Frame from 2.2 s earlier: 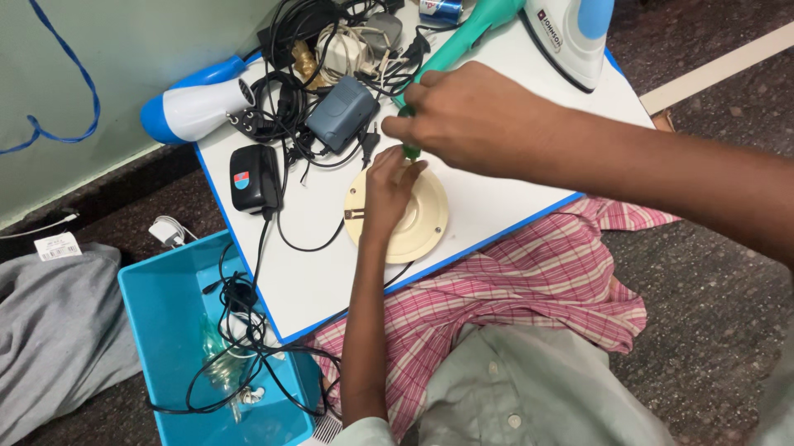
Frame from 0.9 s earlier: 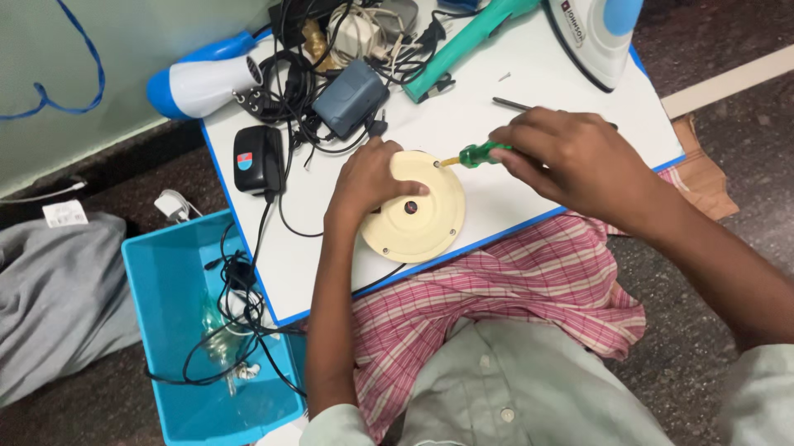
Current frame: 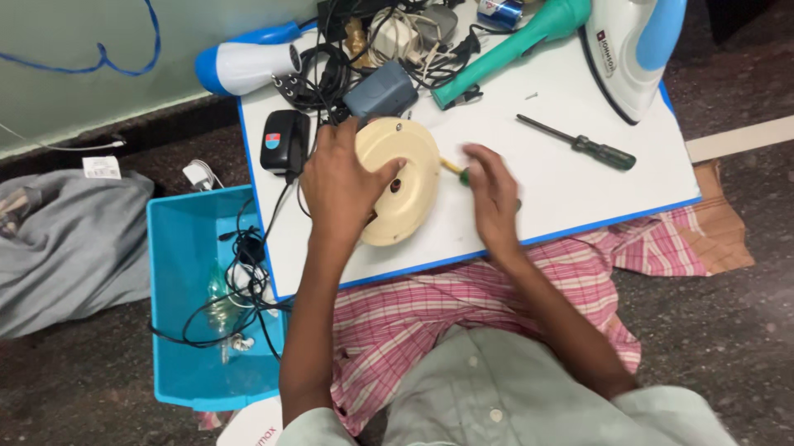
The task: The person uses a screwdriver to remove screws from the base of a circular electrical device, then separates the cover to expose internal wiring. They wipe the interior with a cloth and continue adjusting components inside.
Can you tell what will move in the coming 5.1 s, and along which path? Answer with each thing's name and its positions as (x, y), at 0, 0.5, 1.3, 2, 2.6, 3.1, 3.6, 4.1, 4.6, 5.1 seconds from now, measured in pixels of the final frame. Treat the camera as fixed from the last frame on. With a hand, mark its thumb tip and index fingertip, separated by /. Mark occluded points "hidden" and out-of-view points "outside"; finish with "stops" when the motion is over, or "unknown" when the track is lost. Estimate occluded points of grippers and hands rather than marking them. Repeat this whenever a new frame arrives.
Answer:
round cream and pink extension reel: (392, 182) (390, 170) (358, 148) (345, 207) (339, 202) (372, 198) (387, 218) (404, 211) (398, 184) (399, 189)
green screwdriver with yellow shaft: (469, 177) (493, 186) (493, 186) (493, 186) (493, 186) (429, 182) (471, 156) (528, 135) (525, 155) (467, 195)
left hand: (401, 167)/(356, 123) (435, 192)/(444, 164) (366, 179)/(341, 136) (337, 206)/(304, 176) (327, 198)/(296, 175) (340, 171)/(341, 156) (362, 179)/(364, 163) (390, 236)/(354, 203) (362, 204)/(340, 185) (406, 239)/(343, 203)
right hand: (477, 168)/(469, 153) (438, 145)/(416, 146) (445, 134)/(423, 134) (522, 91)/(496, 60) (553, 56)/(548, 10) (486, 220)/(498, 190) (581, 175)/(562, 172) (622, 142)/(588, 147) (596, 184)/(598, 170) (540, 209)/(561, 201)

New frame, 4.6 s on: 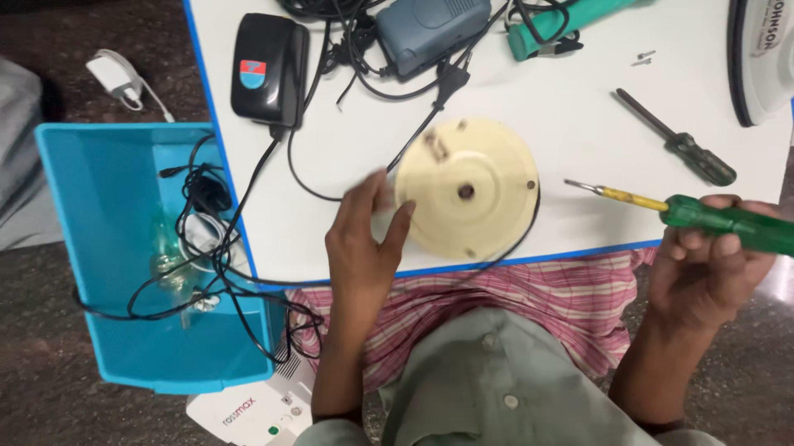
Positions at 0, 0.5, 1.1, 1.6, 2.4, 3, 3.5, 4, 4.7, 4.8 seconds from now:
round cream and pink extension reel: (466, 190) (460, 190) (467, 184) (484, 196) (461, 216) (466, 213) (465, 219) (468, 218) (467, 232) (466, 229)
green screwdriver with yellow shaft: (689, 213) (706, 387) (560, 398) (586, 354) (789, 340) (788, 397) (737, 380) outside (724, 423) (710, 422)
left hand: (410, 209)/(380, 176) (456, 252)/(376, 196) (467, 254)/(393, 185) (476, 265)/(422, 225) (513, 259)/(441, 191) (508, 248)/(481, 190) (510, 255)/(476, 196) (525, 230)/(536, 212) (530, 241)/(537, 227) (535, 243)/(542, 227)
right hand: (730, 239)/(736, 220) (680, 287)/(710, 279) (542, 273)/(589, 254) (549, 283)/(613, 268) (732, 276)/(787, 262) (646, 273)/(708, 268) (590, 284)/(651, 266) (556, 254)/(592, 214) (592, 269)/(596, 244) (619, 265)/(588, 232)

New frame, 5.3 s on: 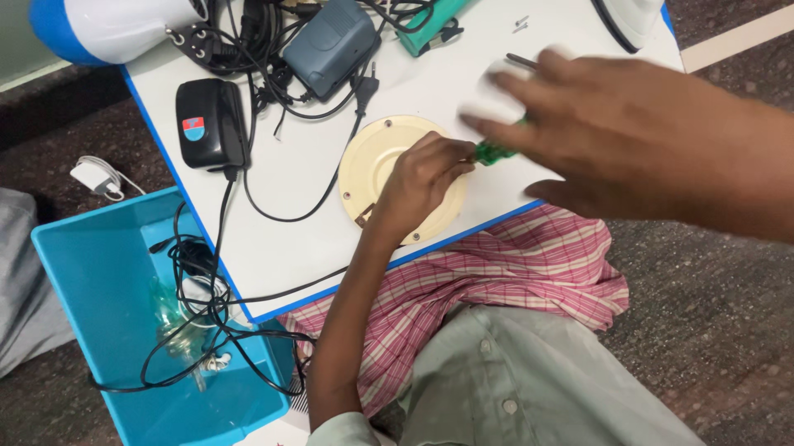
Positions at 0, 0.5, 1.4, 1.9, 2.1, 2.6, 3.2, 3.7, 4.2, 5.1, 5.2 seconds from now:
round cream and pink extension reel: (402, 180) (404, 177) (402, 184) (405, 181) (403, 184) (404, 182) (401, 179) (413, 176) (401, 195) (364, 177) (366, 172)
green screwdriver with yellow shaft: (494, 150) (498, 150) (506, 149) (509, 143) (499, 147) (495, 145) (493, 167) (555, 121) (495, 137) stops
left hand: (469, 166)/(470, 149) (467, 167)/(473, 151) (485, 173)/(465, 161) (477, 167)/(470, 155) (480, 166)/(467, 154) (483, 164)/(468, 149) (479, 175)/(475, 149) (429, 176)/(391, 106) (407, 174)/(368, 132) (421, 185)/(424, 170) (427, 191)/(429, 173)
right hand: (554, 161)/(476, 128) (542, 172)/(510, 152) (533, 163)/(541, 123) (533, 184)/(516, 120) (542, 142)/(548, 104) (538, 149)/(506, 118) (545, 184)/(530, 147) (565, 139)/(582, 115) (489, 170)/(492, 147) (413, 119)/(383, 121) (409, 121)/(379, 125)

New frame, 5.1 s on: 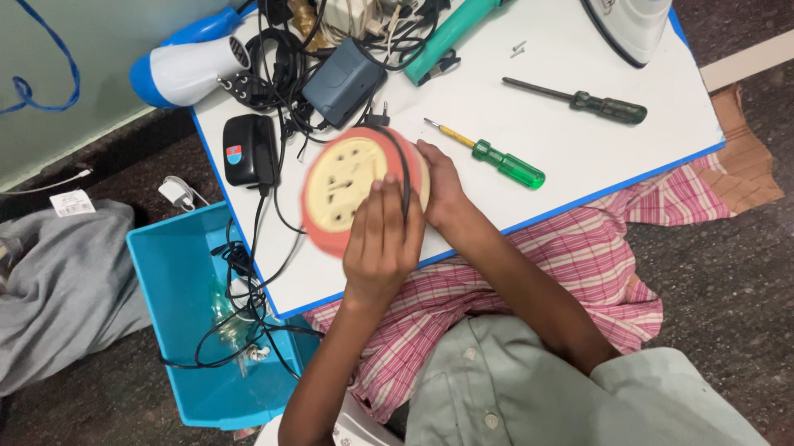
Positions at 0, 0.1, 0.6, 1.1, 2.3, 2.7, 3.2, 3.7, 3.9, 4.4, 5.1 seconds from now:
round cream and pink extension reel: (363, 192) (365, 188) (369, 183) (343, 190) (392, 215) (393, 215) (389, 220) (387, 217) (389, 216) (390, 218) (389, 223)
green screwdriver with yellow shaft: (489, 155) (489, 155) (489, 155) (489, 155) (515, 183) (513, 184) (456, 179) (451, 166) (460, 161) (476, 151) (491, 141)
left hand: (400, 200)/(404, 185) (407, 204)/(410, 188) (411, 219)/(418, 204) (347, 206)/(296, 179) (441, 227)/(409, 174) (442, 226)/(410, 174) (433, 194)/(442, 164) (441, 190)/(435, 153) (442, 187)/(437, 154) (444, 191)/(434, 152) (404, 211)/(368, 171)
right hand: (419, 138)/(391, 141) (415, 141)/(387, 144) (425, 140)/(398, 139) (474, 153)/(446, 148) (523, 190)/(559, 169) (513, 193)/(551, 172) (446, 208)/(446, 167) (467, 196)/(421, 169) (452, 201)/(404, 179) (459, 224)/(415, 212) (487, 185)/(499, 173)

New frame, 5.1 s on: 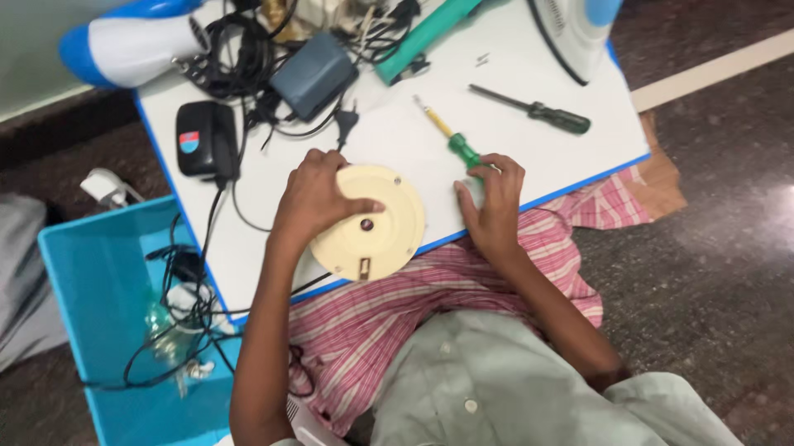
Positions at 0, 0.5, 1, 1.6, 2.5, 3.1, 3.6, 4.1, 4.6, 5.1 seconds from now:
round cream and pink extension reel: (366, 223) (337, 160) (378, 211) (392, 207) (387, 189) (380, 175) (384, 174) stops
left hand: (383, 211)/(344, 171) (386, 180)/(399, 146) (373, 218)/(329, 163) (379, 203)/(354, 161) (381, 191)/(338, 151) (374, 179)/(340, 142) (316, 164)/(326, 133) (317, 163)/(311, 125) (319, 159)/(332, 127) (344, 157)/(329, 125)
right hand: (462, 186)/(474, 174) (410, 119)/(374, 114) (496, 84)/(468, 58) (502, 49)/(475, 38) (441, 208)/(452, 144) (394, 217)/(415, 124) (347, 218)/(356, 113) (338, 159)/(361, 112) (349, 145)/(370, 109) (358, 134)/(365, 100)

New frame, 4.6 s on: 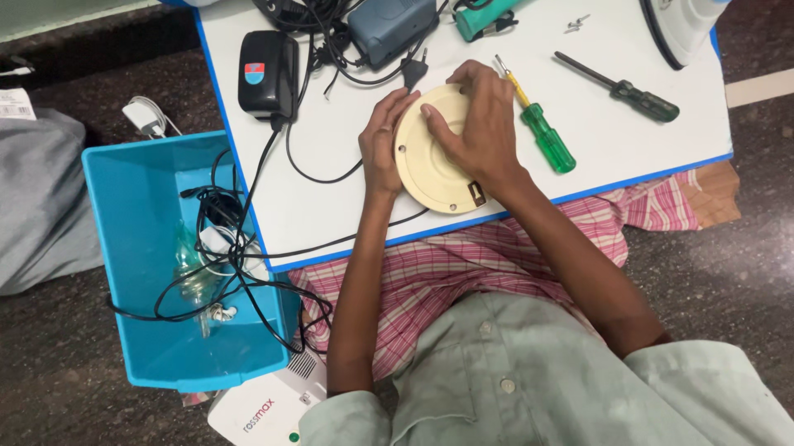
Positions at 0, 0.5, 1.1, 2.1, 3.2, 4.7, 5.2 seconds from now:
round cream and pink extension reel: (452, 149) (454, 149) (457, 143) (464, 113) (473, 132) (471, 139) (483, 124)
green screwdriver with yellow shaft: (535, 119) (535, 119) (537, 135) (556, 161) (608, 223) (602, 107) (608, 59)
left hand: (388, 124)/(405, 92) (412, 126)/(401, 88) (404, 127)/(383, 95) (478, 183)/(422, 93) (480, 201)/(426, 143) (482, 205)/(428, 131) (544, 98)/(560, 81)
right hand: (428, 114)/(459, 79) (438, 104)/(453, 68) (539, 160)/(557, 137) (580, 167)/(605, 145) (648, 224)/(651, 211) (594, 98)/(665, 71) (600, 47)/(660, 16)

